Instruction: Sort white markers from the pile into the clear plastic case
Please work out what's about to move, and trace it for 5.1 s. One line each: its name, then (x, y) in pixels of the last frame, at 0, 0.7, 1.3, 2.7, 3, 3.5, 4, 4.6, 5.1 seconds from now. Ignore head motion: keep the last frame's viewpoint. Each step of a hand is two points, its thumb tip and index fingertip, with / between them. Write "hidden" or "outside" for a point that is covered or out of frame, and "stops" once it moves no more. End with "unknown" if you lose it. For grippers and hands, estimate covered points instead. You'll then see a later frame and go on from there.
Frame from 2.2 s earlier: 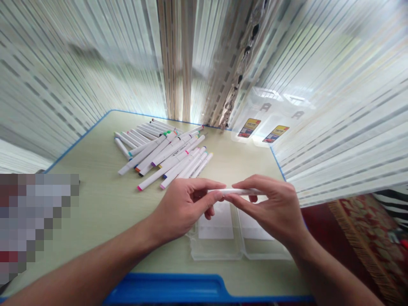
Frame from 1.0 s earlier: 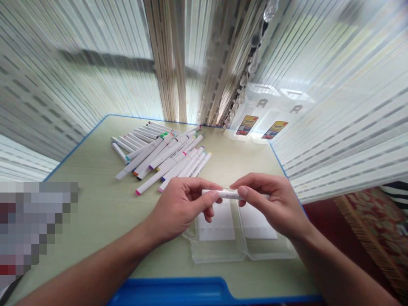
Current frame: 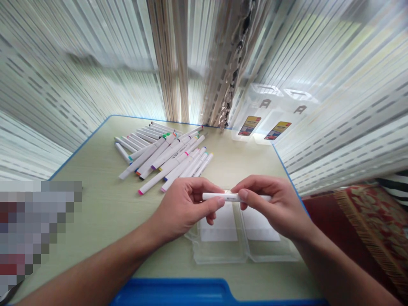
left hand: (230, 203)/(227, 198) (230, 197)/(221, 206) (231, 203)/(226, 201) (225, 196)/(230, 194) (224, 194)/(228, 193) (227, 198)/(231, 197) (225, 195)/(229, 195) stops
right hand: (236, 191)/(232, 197) (234, 195)/(230, 201) (234, 192)/(231, 199) (225, 202)/(224, 205) (227, 200)/(224, 205) (225, 204)/(227, 208) (225, 204)/(223, 204) stops

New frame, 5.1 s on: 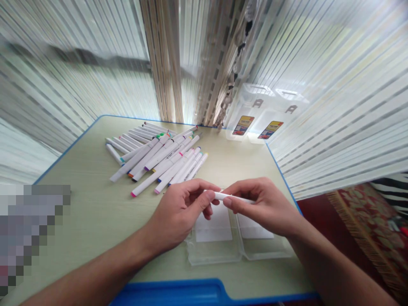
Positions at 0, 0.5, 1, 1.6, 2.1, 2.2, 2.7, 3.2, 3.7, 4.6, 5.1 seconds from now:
white marker: (229, 198) (230, 196) (229, 196) (229, 197) (231, 192) (230, 192) (230, 193) (228, 191) (224, 187) (222, 186) (220, 184)
left hand: (218, 194)/(223, 194) (215, 189)/(220, 191) (214, 189)/(220, 191) (216, 194)/(222, 193) (212, 186)/(217, 187) (212, 186)/(217, 187) (211, 184)/(216, 185) (212, 184)/(216, 186) (208, 181)/(212, 182) (201, 177)/(206, 178) (198, 172)/(203, 173)
right hand: (222, 202)/(220, 205) (223, 205)/(214, 196) (226, 196)/(215, 199) (220, 202)/(220, 205) (225, 201)/(218, 191) (226, 196)/(218, 190) (227, 202)/(218, 191) (230, 190)/(218, 189) (234, 187)/(219, 183) (236, 188)/(223, 185) (235, 199)/(225, 183)

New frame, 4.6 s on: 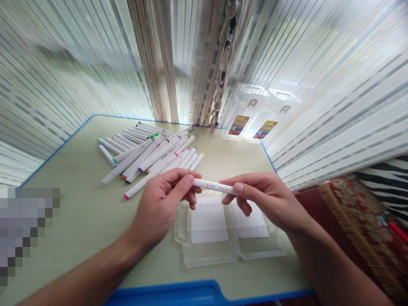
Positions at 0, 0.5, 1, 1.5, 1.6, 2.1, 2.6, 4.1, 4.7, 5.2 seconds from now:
white marker: (217, 187) (215, 184) (214, 182) (212, 179) (212, 179) (218, 178) (227, 196) (230, 203) (232, 202) (227, 196)
left hand: (196, 178)/(201, 178) (193, 173)/(198, 174) (191, 170)/(196, 172) (189, 168)/(193, 170) (189, 168)/(193, 171) (197, 172)/(200, 175) (221, 207)/(225, 189) (222, 222)/(235, 197) (222, 216)/(230, 198) (211, 193)/(216, 187)
right hand: (231, 188)/(218, 186) (230, 200)/(220, 183) (241, 184)/(225, 179) (238, 189)/(224, 175) (237, 189)/(224, 175) (232, 186)/(225, 177) (218, 204)/(219, 198) (216, 214)/(230, 217) (219, 211)/(221, 208) (223, 207)/(219, 203)

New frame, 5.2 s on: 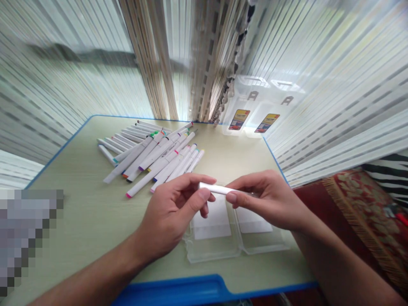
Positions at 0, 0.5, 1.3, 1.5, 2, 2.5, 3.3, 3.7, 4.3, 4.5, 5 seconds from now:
white marker: (228, 192) (220, 183) (216, 179) (216, 177) (217, 176) (216, 174) (231, 190) (235, 194) (237, 198) stops
left hand: (211, 189)/(216, 183) (199, 178)/(204, 174) (190, 171)/(196, 169) (189, 171)/(195, 169) (189, 170)/(193, 167) (192, 173)/(200, 168) (215, 196)/(226, 183) (219, 202)/(232, 187) (223, 210)/(241, 194) (225, 212)/(241, 196) (227, 212)/(240, 197)
right hand: (224, 203)/(220, 200) (230, 191)/(217, 180) (242, 186)/(224, 173) (245, 184)/(226, 171) (247, 177)/(227, 170) (243, 171)/(229, 170) (222, 193)/(221, 194) (219, 201)/(221, 202) (217, 209)/(236, 214) stops

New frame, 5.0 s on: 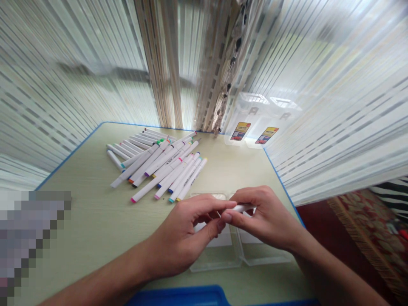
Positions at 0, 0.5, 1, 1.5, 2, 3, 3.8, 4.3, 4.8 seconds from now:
white marker: (238, 208) (239, 207) (237, 207) (234, 206) (230, 203) (226, 194) (219, 185) (217, 183) (217, 182)
left hand: (229, 220)/(242, 206) (229, 220)/(239, 204) (227, 220)/(234, 203) (225, 212)/(228, 203) (218, 203)/(220, 198) (204, 185)/(208, 183) (191, 176)/(195, 174) (187, 174)/(193, 173) (186, 175)/(193, 173)
right hand: (218, 218)/(236, 224) (218, 216)/(232, 220) (219, 214)/(229, 219) (220, 212)/(227, 217) (222, 208)/(228, 218) (229, 199)/(220, 192) (237, 191)/(226, 183) (246, 187)/(231, 178) (251, 182)/(232, 176)

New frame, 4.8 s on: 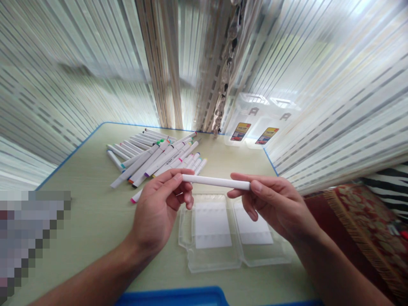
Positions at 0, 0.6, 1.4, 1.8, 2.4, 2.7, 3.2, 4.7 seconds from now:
white marker: (217, 182) (221, 186) (230, 201) (231, 204) (237, 210) (239, 211) (235, 207) (220, 192)
left hand: (186, 175)/(193, 173) (192, 181)/(199, 182) (213, 196)/(216, 197) (216, 200)/(222, 200) (222, 219)/(234, 207) (227, 223)/(238, 209) (223, 216)/(228, 203) (199, 182)/(203, 178)
right hand: (251, 183)/(232, 176) (235, 193)/(228, 182) (221, 205)/(220, 205) (219, 207)/(222, 214) (217, 216)/(247, 225) (217, 220)/(247, 227) (218, 215)/(235, 223) (228, 198)/(234, 218)

